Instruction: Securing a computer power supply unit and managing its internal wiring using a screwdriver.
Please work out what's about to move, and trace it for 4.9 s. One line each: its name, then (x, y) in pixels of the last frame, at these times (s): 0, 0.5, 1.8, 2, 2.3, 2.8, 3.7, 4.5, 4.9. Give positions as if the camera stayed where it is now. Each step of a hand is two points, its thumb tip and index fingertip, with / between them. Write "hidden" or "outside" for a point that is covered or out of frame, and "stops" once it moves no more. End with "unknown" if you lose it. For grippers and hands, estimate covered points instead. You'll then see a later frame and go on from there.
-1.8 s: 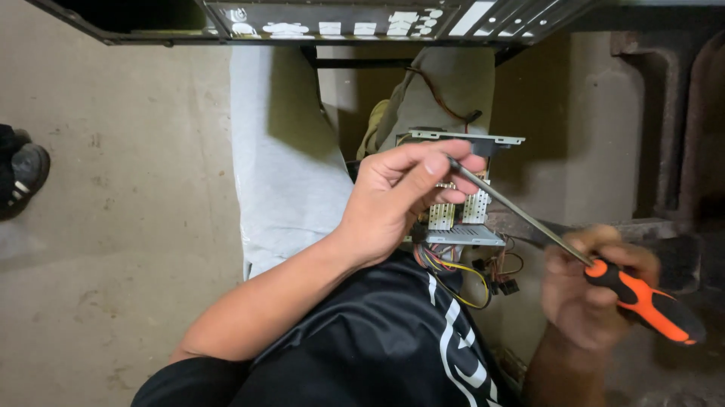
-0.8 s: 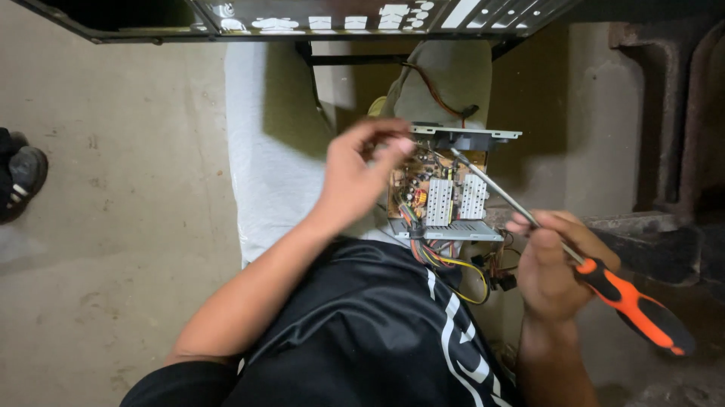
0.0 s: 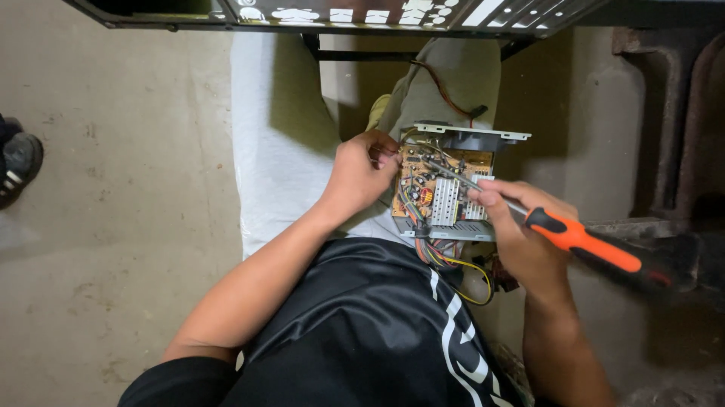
orange and black screwdriver: (544, 222) (537, 183) (530, 179) (532, 180) (530, 179) (529, 176) (533, 176) (528, 173) (526, 173)
right hand: (477, 189)/(478, 186) (458, 165)/(456, 163) (453, 162)/(453, 160) (454, 163)/(454, 160) (452, 163)/(452, 159) (447, 162)/(452, 159) (456, 163)/(458, 160) (450, 158)/(453, 157) (449, 158)/(452, 158)

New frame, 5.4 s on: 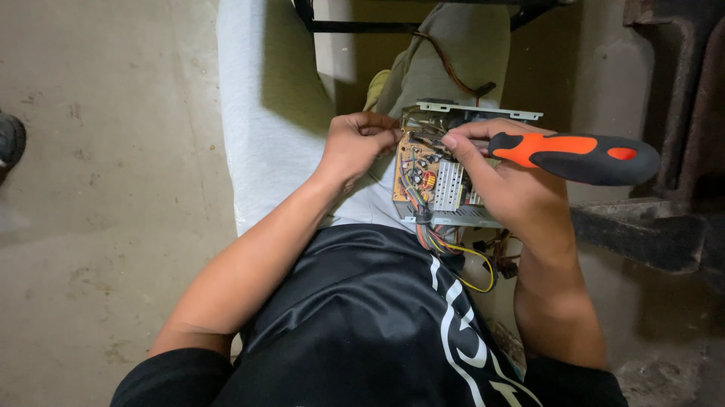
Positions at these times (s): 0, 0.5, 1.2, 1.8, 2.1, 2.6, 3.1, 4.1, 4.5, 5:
orange and black screwdriver: (528, 149) (527, 149) (522, 139) (485, 143) (481, 125) (490, 131) (476, 149) (499, 128) (522, 125) (528, 110)
left hand: (399, 135)/(395, 128) (400, 136)/(395, 127) (400, 136)/(395, 126) (399, 137)/(398, 129) (398, 139)/(386, 113) (411, 140)/(407, 127) (406, 139)/(403, 121) (397, 142)/(390, 107) (396, 135)/(398, 122) (396, 135)/(401, 124)
right hand: (446, 139)/(449, 135) (446, 138)/(451, 135) (449, 135)/(450, 137) (427, 145)/(427, 138) (437, 140)/(436, 117) (426, 149)/(440, 133) (433, 173)/(498, 120) (507, 153)/(564, 123) (554, 133)/(630, 107) (594, 125)/(651, 93)

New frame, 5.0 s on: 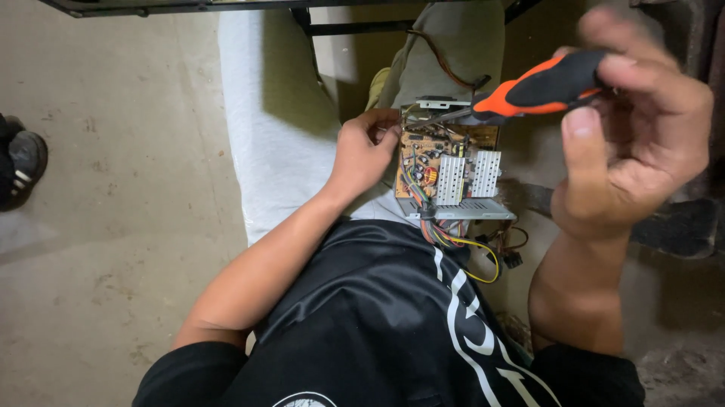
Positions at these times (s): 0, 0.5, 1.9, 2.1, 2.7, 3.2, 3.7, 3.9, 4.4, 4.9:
orange and black screwdriver: (510, 98) (494, 115) (461, 121) (482, 124) (483, 118) (502, 122) (504, 125) (504, 121) (511, 111) (514, 104)
right hand: (574, 109)/(623, 74) (513, 139)/(588, 108) (487, 141)/(517, 133) (502, 143)/(589, 135) (528, 144)/(587, 109) (543, 143)/(606, 93) (572, 151)/(608, 104) (573, 142)/(609, 96) (537, 114)/(614, 72) (593, 113)/(615, 52)

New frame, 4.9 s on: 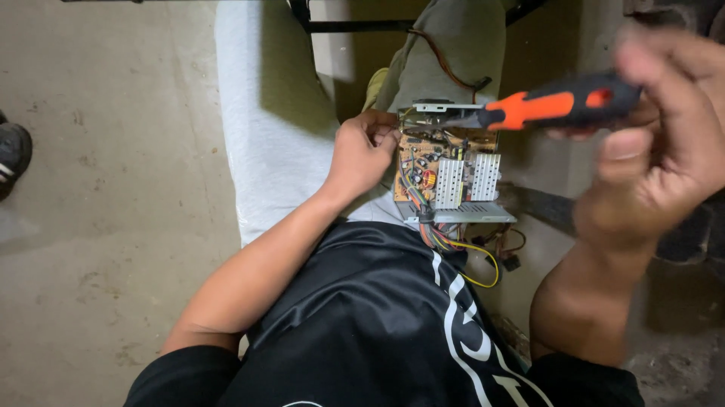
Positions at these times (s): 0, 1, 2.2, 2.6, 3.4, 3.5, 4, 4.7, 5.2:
orange and black screwdriver: (521, 110) (525, 114) (521, 133) (506, 151) (509, 150) (503, 155) (516, 140) (512, 146) (503, 163)
right hand: (602, 122)/(627, 60) (585, 113)/(647, 73) (555, 151)/(603, 87) (507, 182)/(577, 134) (540, 159)/(579, 131) (535, 162)/(576, 134) (539, 138)/(560, 119) (528, 182)/(549, 139) (509, 181)/(552, 150)

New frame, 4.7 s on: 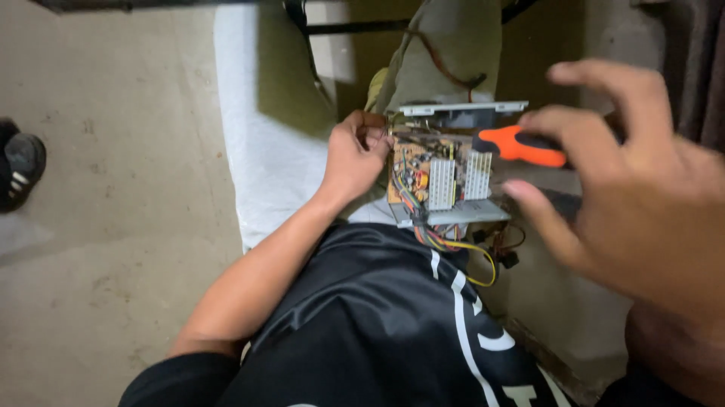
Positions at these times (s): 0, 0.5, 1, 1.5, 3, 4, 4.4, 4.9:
orange and black screwdriver: (505, 142) (497, 160) (496, 158) (500, 148) (484, 165) (471, 171) (483, 162) (483, 149)
right hand: (523, 178)/(542, 134) (504, 178)/(545, 145) (512, 181)/(565, 147) (511, 155)/(574, 150) (508, 219)/(511, 183) (478, 224)/(512, 189) (487, 205)/(538, 161) (509, 197)/(526, 160)

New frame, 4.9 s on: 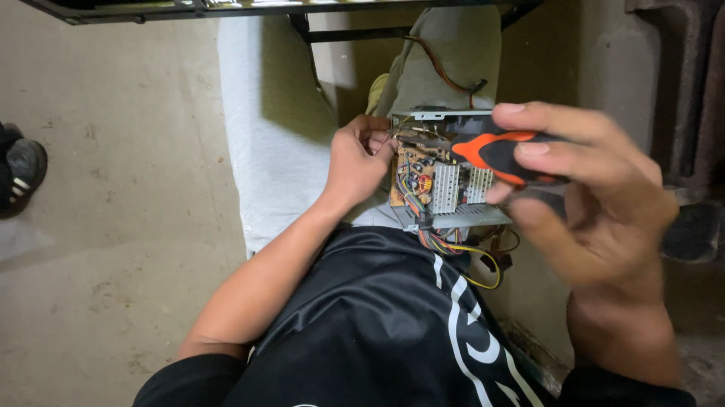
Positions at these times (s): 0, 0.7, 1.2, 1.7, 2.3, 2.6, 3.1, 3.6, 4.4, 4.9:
orange and black screwdriver: (485, 151) (478, 161) (566, 174) (573, 257) (528, 228) stops
left hand: (391, 145)/(390, 130) (389, 145)/(388, 133) (383, 146)/(387, 130) (384, 142)/(385, 128) (381, 168)/(386, 162) (387, 177)/(390, 157) (392, 185)/(393, 174) (385, 181)/(389, 168) (394, 169)/(390, 163) (395, 169)/(389, 166)
right hand: (511, 199)/(528, 162) (497, 181)/(513, 179) (620, 181)/(612, 201) (588, 219)/(575, 181) (490, 229)/(497, 192) (489, 230)/(496, 193) (490, 231)/(496, 192) stops

